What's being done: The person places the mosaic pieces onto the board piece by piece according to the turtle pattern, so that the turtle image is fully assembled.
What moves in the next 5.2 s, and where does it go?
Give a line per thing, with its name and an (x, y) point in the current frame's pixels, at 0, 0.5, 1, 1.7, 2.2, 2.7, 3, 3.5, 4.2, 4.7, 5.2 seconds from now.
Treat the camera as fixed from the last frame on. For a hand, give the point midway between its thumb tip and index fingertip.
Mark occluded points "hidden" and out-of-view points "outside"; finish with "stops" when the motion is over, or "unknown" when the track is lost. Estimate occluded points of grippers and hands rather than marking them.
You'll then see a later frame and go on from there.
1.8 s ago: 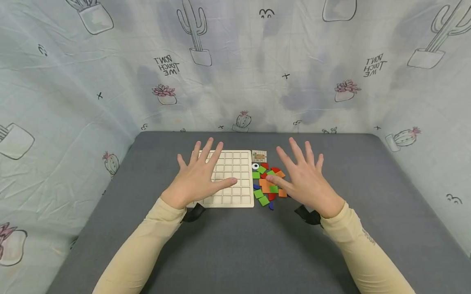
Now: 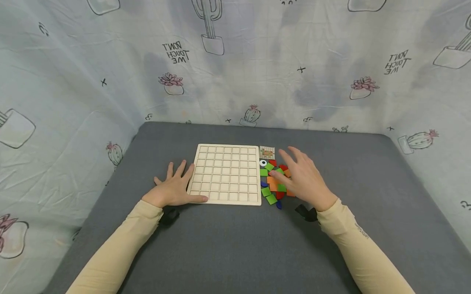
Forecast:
white eye tile: (263, 163) (263, 163) (263, 163) (263, 162) (264, 161) (260, 156) (241, 152) (213, 150) (202, 152) stops
right hand: (274, 164) (266, 159) (261, 162) (258, 165) (259, 165) (255, 159) (235, 157) (207, 153) (196, 154) (196, 155) (207, 152)

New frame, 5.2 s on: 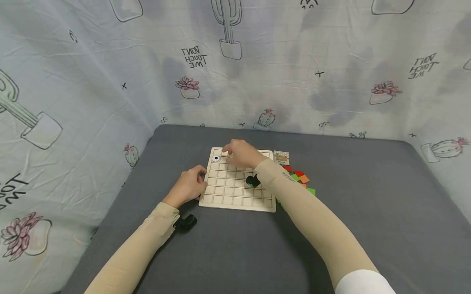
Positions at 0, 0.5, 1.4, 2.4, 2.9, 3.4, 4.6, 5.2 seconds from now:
red quarter-circle tile: (288, 167) (288, 167) (288, 167) (288, 167) (288, 167) (290, 169) (298, 169) (307, 168)
right hand: (221, 156) (239, 161) (276, 165) (282, 164) (279, 168) (281, 172) (291, 172) (301, 170)

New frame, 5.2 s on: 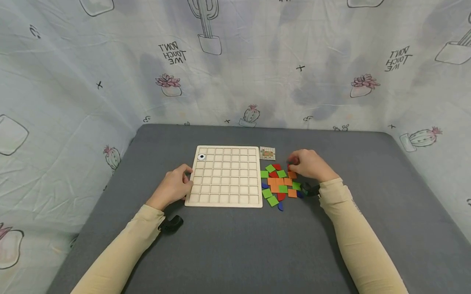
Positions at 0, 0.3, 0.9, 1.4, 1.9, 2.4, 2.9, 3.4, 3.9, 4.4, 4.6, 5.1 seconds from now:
red quarter-circle tile: (293, 163) (291, 164) (290, 164) (280, 162) (258, 160) (236, 158) (220, 155) (210, 154) stops
right hand: (287, 165) (285, 167) (284, 170) (275, 167) (251, 165) (229, 163) (214, 159) (204, 158) (203, 159) (204, 159) (204, 158) (213, 162)

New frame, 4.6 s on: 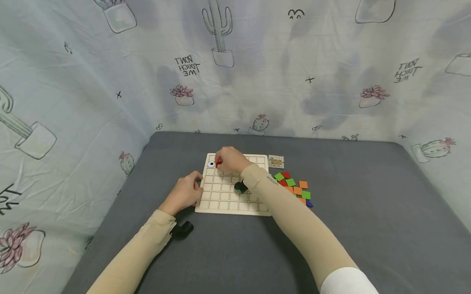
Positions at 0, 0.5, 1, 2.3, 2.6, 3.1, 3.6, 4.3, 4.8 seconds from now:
right hand: (214, 166) (223, 169) (243, 178) (277, 179) (279, 177) (287, 176) (287, 183) stops

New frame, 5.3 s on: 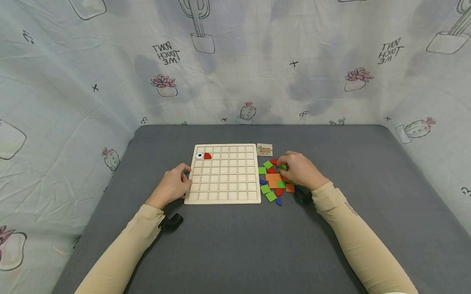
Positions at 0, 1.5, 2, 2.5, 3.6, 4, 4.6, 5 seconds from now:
green square tile: (283, 167) (272, 168) (258, 168) (230, 162) (200, 158) (197, 160) stops
right hand: (277, 171) (265, 172) (250, 172) (224, 166) (193, 161) (191, 163) stops

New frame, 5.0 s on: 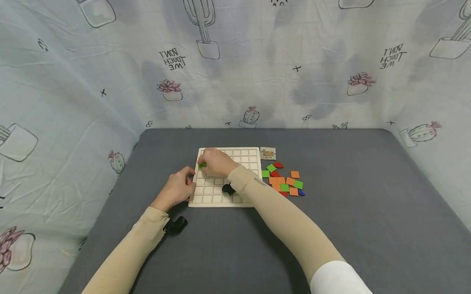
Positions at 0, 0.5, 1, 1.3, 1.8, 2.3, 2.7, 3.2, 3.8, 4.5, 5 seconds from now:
right hand: (196, 168) (200, 169) (212, 176) (222, 178) (244, 174) (256, 169) (264, 165) (265, 170) (267, 171) stops

